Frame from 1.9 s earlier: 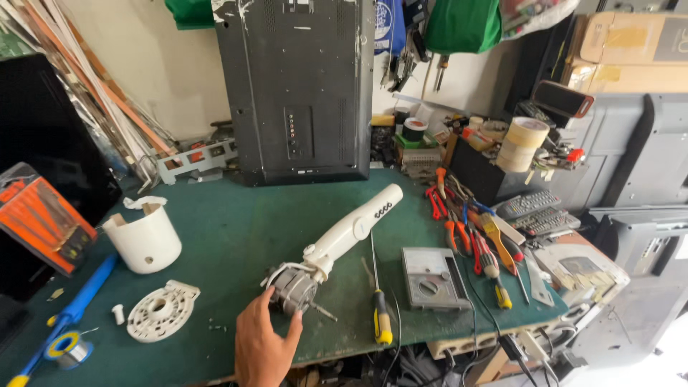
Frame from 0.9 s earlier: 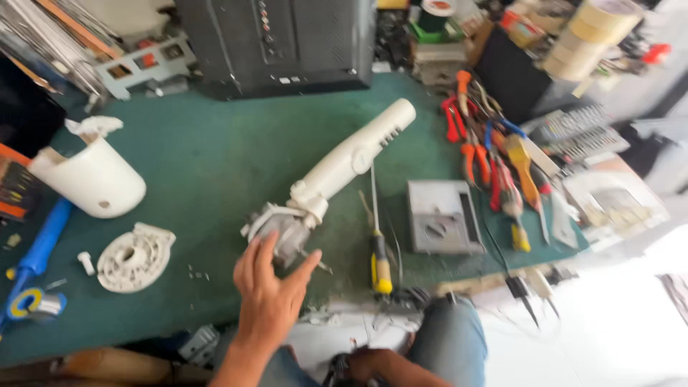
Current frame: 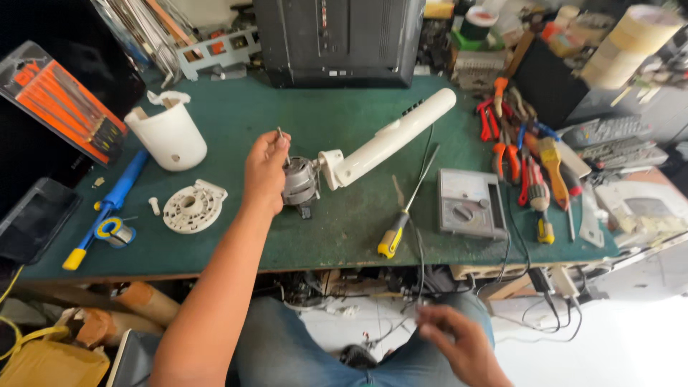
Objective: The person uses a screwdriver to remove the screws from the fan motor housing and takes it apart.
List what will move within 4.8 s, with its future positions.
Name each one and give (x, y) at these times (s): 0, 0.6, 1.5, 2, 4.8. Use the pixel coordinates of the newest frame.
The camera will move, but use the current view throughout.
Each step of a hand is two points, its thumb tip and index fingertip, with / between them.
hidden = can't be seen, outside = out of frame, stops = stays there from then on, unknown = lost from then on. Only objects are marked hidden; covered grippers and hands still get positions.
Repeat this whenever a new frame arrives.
fan motor with white stand column: (353, 167) (346, 161) (349, 106) (333, 135) (342, 130)
long screwdriver with black and yellow handle: (402, 218) (409, 225) (530, 226) (613, 167) (399, 68)
left hand: (284, 141)/(287, 138) (299, 135)/(267, 140) (361, 134)/(338, 103) (357, 167)/(327, 141) (359, 153)/(328, 132)
right hand: (423, 329)/(417, 312) (372, 271)/(388, 238) (638, 257)/(591, 225) (655, 186)/(686, 131) (403, 22)/(386, 56)

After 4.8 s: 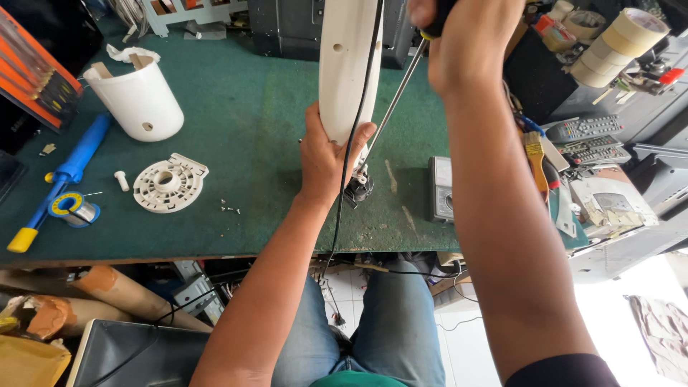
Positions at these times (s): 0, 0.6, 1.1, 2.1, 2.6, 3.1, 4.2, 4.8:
fan motor with white stand column: (346, 102) (345, 96) (342, 101) (340, 104) (344, 103) (339, 105) (347, 108) (390, 128)
long screwdriver with black and yellow handle: (426, 38) (427, 34) (420, 31) (448, 40) (457, 46) (451, 36) (586, 94) (635, 184)
small metal screw: hidden hidden hidden hidden hidden hidden (388, 171) (421, 198)
left hand: (369, 128)/(333, 104) (366, 122)/(332, 99) (365, 124)/(331, 103) (351, 132)/(323, 101) (352, 179)/(333, 98) (353, 180)/(314, 104) (368, 160)/(348, 96) (391, 166)/(371, 136)
right hand: outside/(421, 20) (403, 62)/(400, 52) (404, 67)/(399, 52) (413, 82)/(413, 59) (407, 84)/(412, 75) (417, 81)/(418, 57) (529, 114)/(535, 96) (574, 191)/(585, 173)

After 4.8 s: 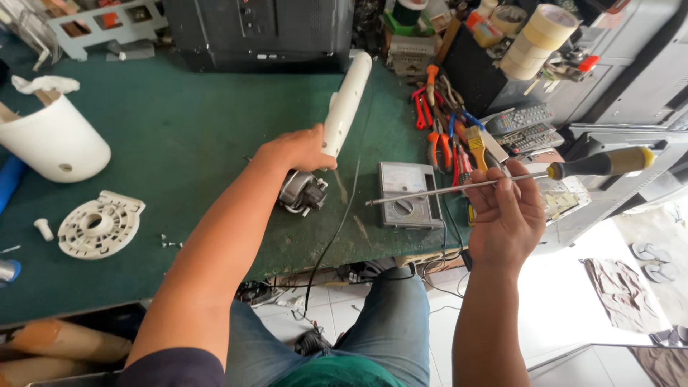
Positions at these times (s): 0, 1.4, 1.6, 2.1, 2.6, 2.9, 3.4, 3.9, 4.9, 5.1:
fan motor with white stand column: (334, 134) (322, 159) (322, 159) (322, 159) (317, 158) (318, 156) (296, 159) (294, 161) (301, 161) (301, 163)
long screwdriver with black and yellow handle: (554, 171) (447, 248) (445, 243) (395, 211) (394, 200) (408, 199) (369, 197) (356, 199) stops
left hand: (338, 173)/(317, 143) (175, 245)/(175, 238) (167, 220)/(163, 210) (258, 185)/(260, 166) (261, 180)/(262, 176) (253, 174)/(258, 179) (252, 207)/(253, 208) (245, 209)/(246, 213) (252, 217)/(251, 205) (251, 215)/(250, 206)
right hand: (504, 182)/(512, 164) (436, 260)/(442, 246) (434, 249)/(448, 245) (378, 222)/(387, 205) (378, 206)/(389, 186) (385, 214)/(405, 192) (363, 219)/(364, 205) (350, 221)/(355, 211) stops

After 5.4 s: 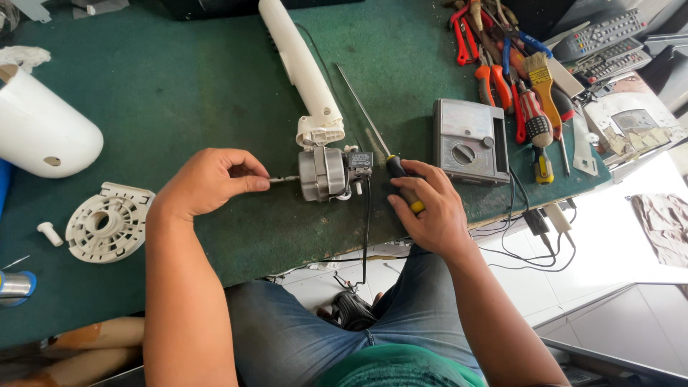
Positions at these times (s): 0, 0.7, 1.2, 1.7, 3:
left hand: (270, 185)/(267, 178) (266, 183)/(269, 181) (271, 193)/(271, 175) (268, 196)/(273, 171) (289, 181)/(292, 181)

